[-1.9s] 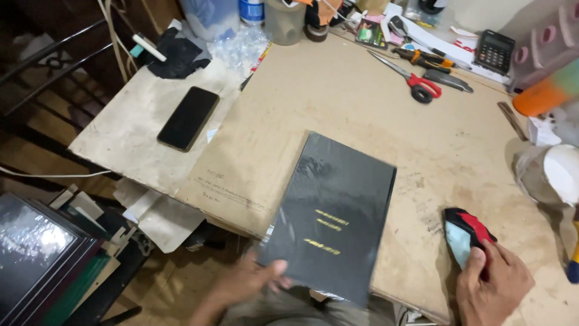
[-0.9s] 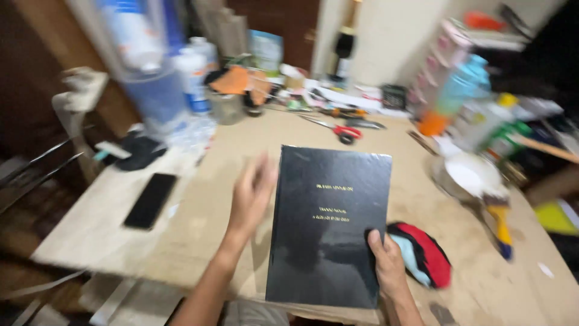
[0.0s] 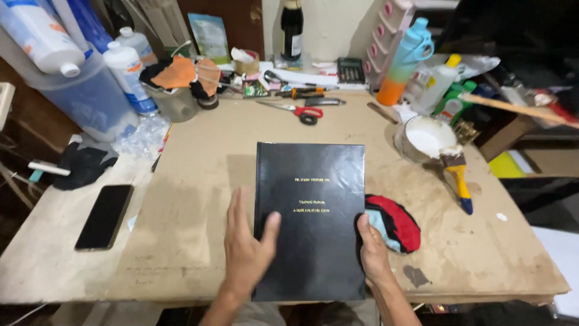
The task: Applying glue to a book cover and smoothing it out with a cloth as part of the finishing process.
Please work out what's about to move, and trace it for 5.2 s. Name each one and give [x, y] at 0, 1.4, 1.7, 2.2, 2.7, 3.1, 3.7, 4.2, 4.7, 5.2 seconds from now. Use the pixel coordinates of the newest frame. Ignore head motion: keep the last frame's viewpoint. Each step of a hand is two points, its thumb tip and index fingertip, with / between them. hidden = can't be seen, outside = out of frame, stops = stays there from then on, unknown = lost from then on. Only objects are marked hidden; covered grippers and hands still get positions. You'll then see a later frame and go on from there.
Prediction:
black hardcover book with gold lettering: [309, 220] [281, 222] stops
orange, black and grey cloth: [169, 74] [173, 69] [186, 79] [348, 241] [294, 238] [290, 184] [298, 163] [358, 257] [231, 217] [274, 236]
left hand: [276, 218]/[252, 193] [182, 92]/[172, 79] [171, 79]/[174, 75] [345, 269]/[353, 244] [260, 255]/[264, 258] [251, 254]/[260, 250] [247, 244]/[253, 254] [233, 262]/[219, 282] unknown
right hand: [363, 215]/[343, 217] [366, 225]/[359, 227] [367, 223]/[362, 220] [366, 242]/[361, 233] [308, 246]/[309, 246] [290, 192]/[302, 196] [296, 164]/[309, 167] [361, 248]/[360, 247] [234, 224]/[246, 223] [276, 247]/[283, 242]

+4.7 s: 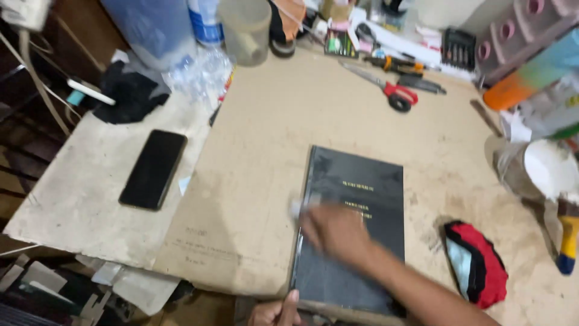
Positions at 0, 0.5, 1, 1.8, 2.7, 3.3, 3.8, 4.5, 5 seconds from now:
red, black and light blue cloth: [475, 263] [475, 263] [475, 263] [471, 256] [336, 252] [339, 159] [324, 139] [333, 271] [437, 288]
orange, black and grey cloth: [303, 209] [342, 240] [410, 280] [217, 290] [306, 320] hidden hidden outside [254, 303]
right hand: [305, 218]/[318, 220] [342, 253]/[349, 248] [417, 261]/[414, 258] [498, 274]/[500, 260] [333, 277]/[338, 262] [326, 197]/[325, 198] [312, 144]/[322, 149] [320, 304]/[330, 285] [437, 291]/[438, 309]

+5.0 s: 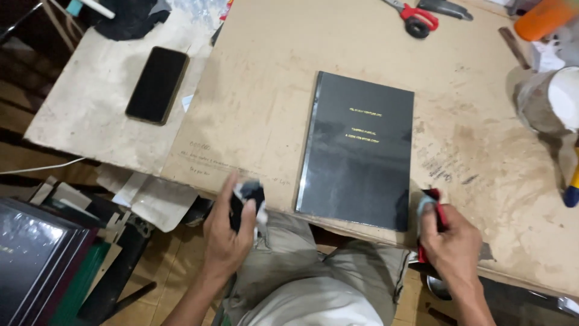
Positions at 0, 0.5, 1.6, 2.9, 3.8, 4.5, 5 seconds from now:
black hardcover book with gold lettering: [358, 149] [358, 149] [358, 149] [522, 157] [432, 163] [424, 168] [424, 167]
red, black and light blue cloth: [432, 217] [394, 202] [412, 206] [576, 234] [454, 243] [463, 242] [458, 244]
orange, black and grey cloth: [248, 205] [340, 209] [259, 204] [445, 222] [381, 154] [404, 210] [438, 111]
left hand: [250, 205]/[233, 174] [344, 223]/[349, 224] [277, 194]/[256, 214] [485, 206]/[475, 216] [398, 180]/[406, 165] [428, 251]/[432, 223] [458, 106]/[461, 110]
right hand: [429, 210]/[427, 227] [391, 202]/[402, 209] [413, 191]/[413, 211] [573, 222]/[567, 205] [463, 215]/[450, 209] [467, 221]/[453, 219] [467, 214]/[451, 217]

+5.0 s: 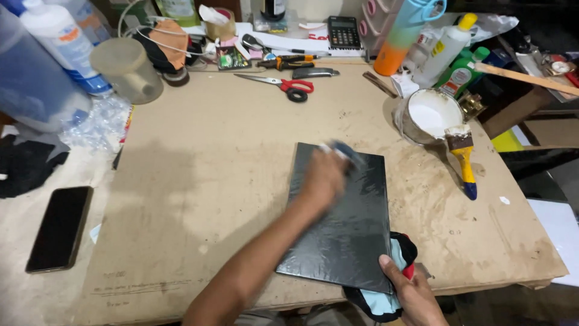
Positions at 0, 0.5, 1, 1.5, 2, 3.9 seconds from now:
black hardcover book with gold lettering: [338, 216] [333, 216] [335, 218] [344, 212] [338, 206] [308, 247]
red, black and light blue cloth: [389, 283] [389, 281] [391, 282] [409, 280] [405, 271] [324, 163]
orange, black and grey cloth: [342, 156] [364, 242] [305, 126] [268, 279] [171, 253] [175, 261]
left hand: [344, 155]/[346, 158] [353, 266]/[377, 254] [303, 138]/[307, 130] [256, 312]/[255, 287] [195, 273]/[162, 248] outside/[266, 320]
right hand: [383, 251]/[377, 255] [386, 260]/[374, 259] [388, 258]/[380, 251] [395, 289]/[400, 265] [388, 279]/[396, 273] [313, 169]/[319, 165]

